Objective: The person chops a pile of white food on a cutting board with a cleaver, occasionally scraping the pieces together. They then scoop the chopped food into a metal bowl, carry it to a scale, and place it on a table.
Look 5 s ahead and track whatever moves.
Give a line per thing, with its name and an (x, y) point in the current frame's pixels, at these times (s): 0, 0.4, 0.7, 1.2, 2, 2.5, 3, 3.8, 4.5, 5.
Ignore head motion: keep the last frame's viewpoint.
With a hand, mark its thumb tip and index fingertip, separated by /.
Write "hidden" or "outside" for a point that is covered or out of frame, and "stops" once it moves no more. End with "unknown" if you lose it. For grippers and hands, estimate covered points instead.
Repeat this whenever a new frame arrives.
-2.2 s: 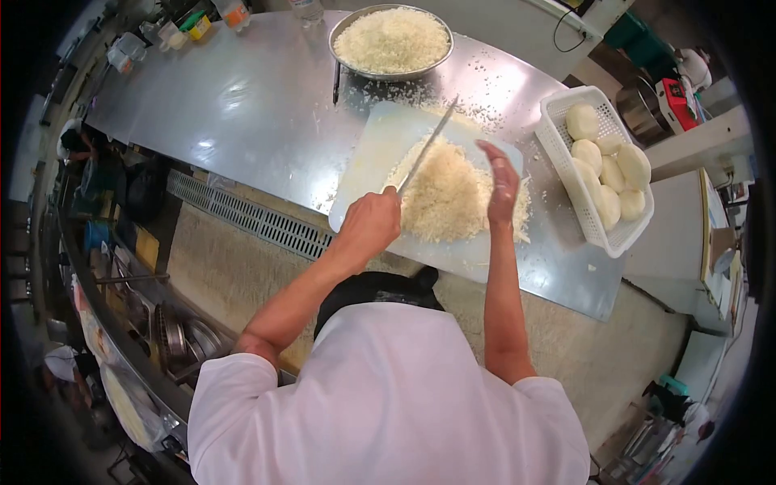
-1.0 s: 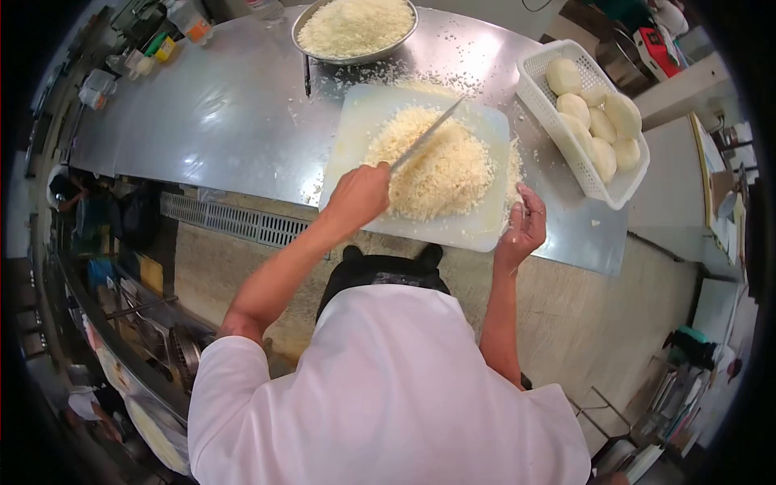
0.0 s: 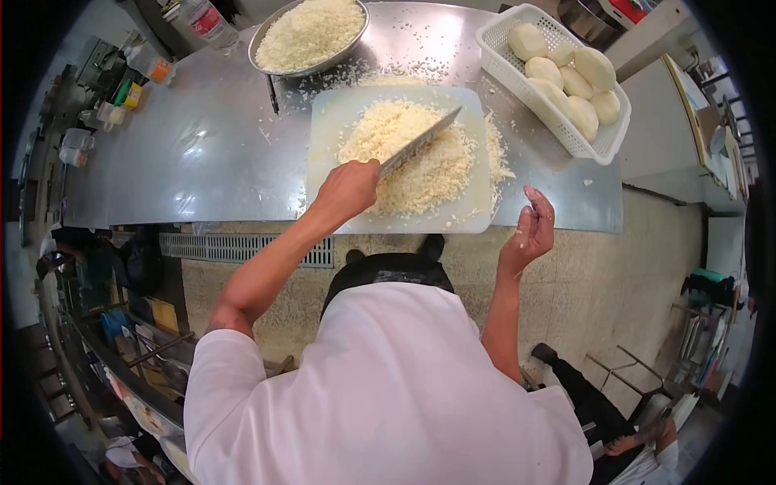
steel cleaver with wooden handle: (417, 143) (390, 125) (366, 129) (381, 115) (309, 196) (375, 155) (292, 75) outside (421, 117) (361, 123)
pile of chopped white food: (409, 159) (409, 159) (409, 159) (399, 162) (395, 165) (402, 145) (310, 74) (414, 136) (426, 161) (407, 164)
left hand: (376, 176)/(368, 175) (354, 169)/(347, 168) (334, 170)/(331, 171) (343, 148)/(340, 148) (317, 232)/(321, 243) (390, 197)/(392, 204) (296, 119)/(303, 124) (234, 28)/(234, 34) (373, 138)/(367, 139) (347, 170)/(346, 176)
right hand: (528, 206)/(532, 190) (518, 202)/(521, 184) (508, 196)/(510, 179) (470, 169)/(469, 152) (421, 120)/(409, 105) (402, 125)/(395, 109) (323, 36)/(318, 28) (467, 105)/(467, 92) (462, 136)/(454, 124) (422, 124)/(409, 124)

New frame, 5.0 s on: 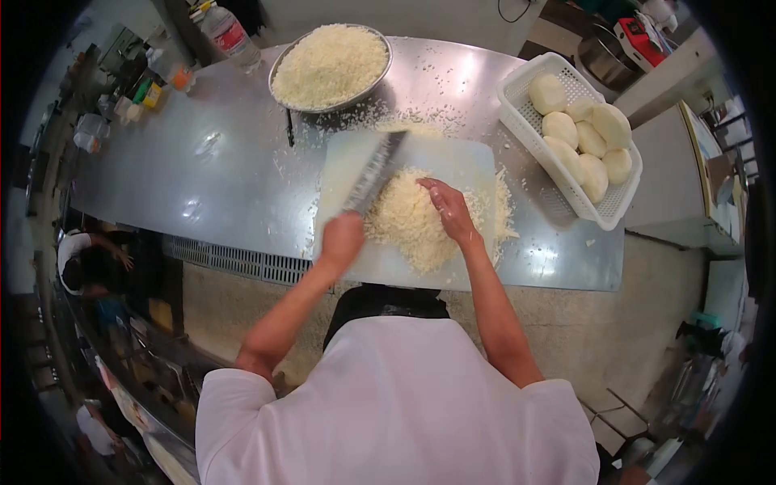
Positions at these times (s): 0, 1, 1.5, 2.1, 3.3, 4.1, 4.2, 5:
steel cleaver with wooden handle: (373, 173) (389, 188) (293, 41) (282, 22) (347, 150) (370, 225) (414, 218) (272, 55)
pile of chopped white food: (415, 219) (417, 205) (316, 43) (421, 208) (424, 237) (421, 237) (427, 236) (283, 57)
left hand: (356, 220)/(354, 226) (380, 241)/(375, 251) (295, 74)/(297, 84) (280, 58)/(284, 63) (331, 177)/(332, 179) (365, 267)/(365, 276) (408, 271)/(405, 277) (276, 89)/(274, 95)
right hand: (433, 186)/(421, 182) (442, 192)/(430, 173) (342, 11)/(334, 7) (387, 34)/(379, 30) (458, 211)/(468, 192) (429, 241)/(450, 215) (428, 235)/(444, 211) (297, 40)/(306, 24)

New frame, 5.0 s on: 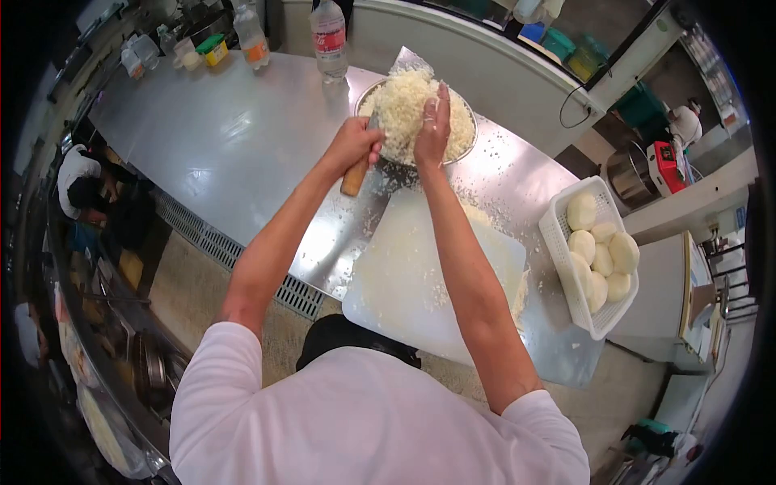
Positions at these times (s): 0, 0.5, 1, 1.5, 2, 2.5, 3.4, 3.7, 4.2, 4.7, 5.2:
steel cleaver with wooden handle: (396, 95) (405, 71) (476, 191) (463, 304) (467, 312) (413, 263) (369, 353) (355, 366) (381, 312) (319, 340) (374, 337)
pile of chopped white food: (406, 103) (483, 283) (456, 291) (461, 318) (462, 317) (448, 324) stops
left hand: (385, 130)/(381, 134) (384, 94)/(383, 97) (420, 198)/(414, 197) (410, 311)/(412, 308) (420, 331)/(417, 332) (384, 320)/(385, 313) (352, 402)/(359, 380) (340, 434)/(344, 409) (368, 346)/(366, 367) (309, 380)/(309, 394) (363, 376)/(360, 387)
right hand: (431, 98)/(441, 83) (526, 266)/(531, 253) (459, 291)/(468, 271) (498, 342)/(506, 324) (483, 326)/(493, 306) (469, 320)/(475, 291) (493, 327)/(492, 307) (492, 337)/(493, 316) (480, 369)/(480, 348) (463, 307)/(477, 290) (475, 326)/(482, 305)

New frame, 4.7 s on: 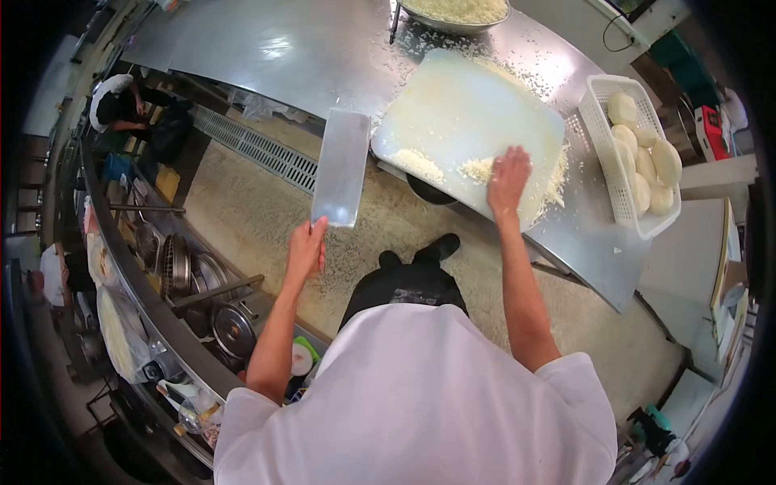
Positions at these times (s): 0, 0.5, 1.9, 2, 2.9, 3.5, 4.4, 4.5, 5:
steel cleaver with wooden handle: (341, 170) (401, 175) (396, 43) (390, 49) (389, 79) (476, 23) (517, 89) (518, 73) (507, 118)
metal bowl of chopped white food: (455, 11) (455, 11) (455, 11) (452, 4) outside stops
pile of chopped white food: (479, 170) (478, 169) hidden hidden hidden hidden (502, 117) (494, 135) (494, 135)
left hand: (323, 215)/(321, 236) (384, 218)/(379, 235) (368, 71)/(370, 75) (356, 78)/(358, 81) (353, 104)/(351, 106) (446, 21)/(439, 20) (479, 58)/(492, 58) (472, 45)/(486, 43) (449, 97)/(469, 97)
right hand: (498, 156)/(513, 144) (511, 170)/(518, 154) outside (507, 21)/(504, 21) (429, 27)/(433, 33) (543, 97)/(542, 102) (514, 182)/(544, 187) (497, 154)/(528, 158) (561, 179)/(568, 180)

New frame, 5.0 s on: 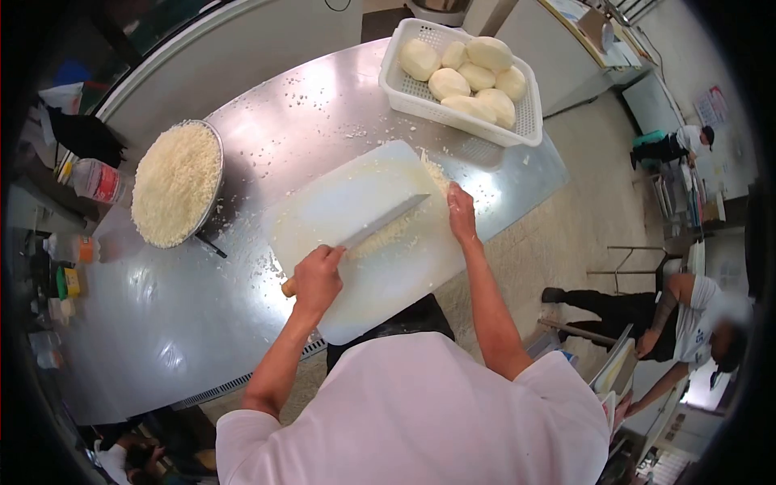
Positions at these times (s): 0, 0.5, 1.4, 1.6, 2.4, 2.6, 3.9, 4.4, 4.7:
steel cleaver with wooden handle: (381, 223) (328, 237) (474, 207) (466, 194) (409, 242) (447, 247) (298, 219) (307, 237) (358, 245)
pile of chopped white food: (386, 233) (386, 233) (386, 233) (386, 233) (383, 255) (393, 249) (366, 249) (369, 254) (381, 257)
left hand: (329, 264)/(341, 246) (322, 291)/(309, 279) (501, 239)/(485, 218) (499, 225)/(479, 208) (433, 280)/(411, 263) (449, 297)/(434, 274) (288, 281)/(284, 255) (326, 298)/(313, 278) (360, 301)/(347, 284)
right hand: (450, 190)/(451, 180) (425, 144)/(415, 139) (450, 184)/(446, 160) (439, 177)/(428, 153) (493, 170)/(480, 162) (494, 172)/(482, 164) (375, 267)/(361, 268) (378, 232)/(373, 222) (392, 267)/(372, 238)

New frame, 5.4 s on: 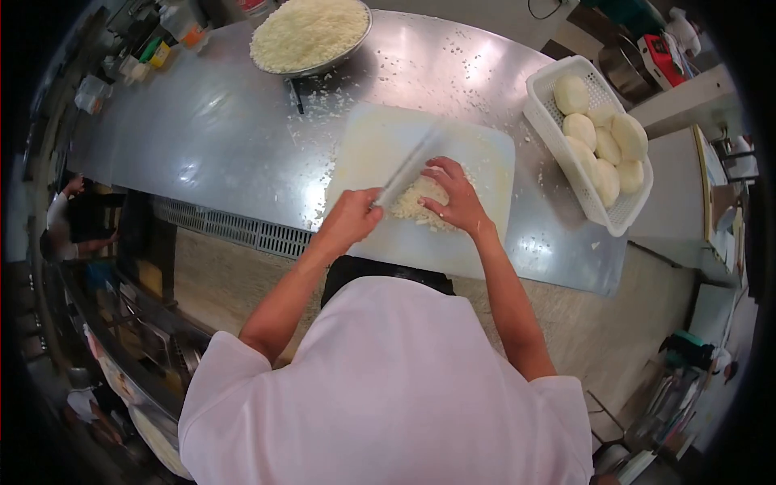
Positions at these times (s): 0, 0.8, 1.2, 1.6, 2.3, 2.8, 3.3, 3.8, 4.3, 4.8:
steel cleaver with wooden handle: (410, 165) (436, 169) (435, 169) (437, 170) (443, 169) (447, 166) (432, 163) (452, 171) (459, 172) (460, 171)
pile of chopped white food: (424, 201) (439, 200) stops
left hand: (380, 209)/(383, 200) (407, 216)/(400, 212) (411, 216)/(404, 213) (412, 221)/(405, 219) (421, 216)/(412, 218) (423, 218)/(415, 218) (403, 214)/(396, 211) (421, 222)/(414, 220) (431, 222)/(422, 222) (429, 215)/(421, 216)
right hand: (426, 197)/(429, 172) (435, 201)/(433, 193) (436, 201)/(433, 191) (435, 202)/(432, 191) (439, 203)/(437, 193) (443, 204)/(441, 195) (435, 221)/(443, 202) (451, 203)/(450, 196) (452, 202)/(451, 195) (460, 203)/(460, 197)

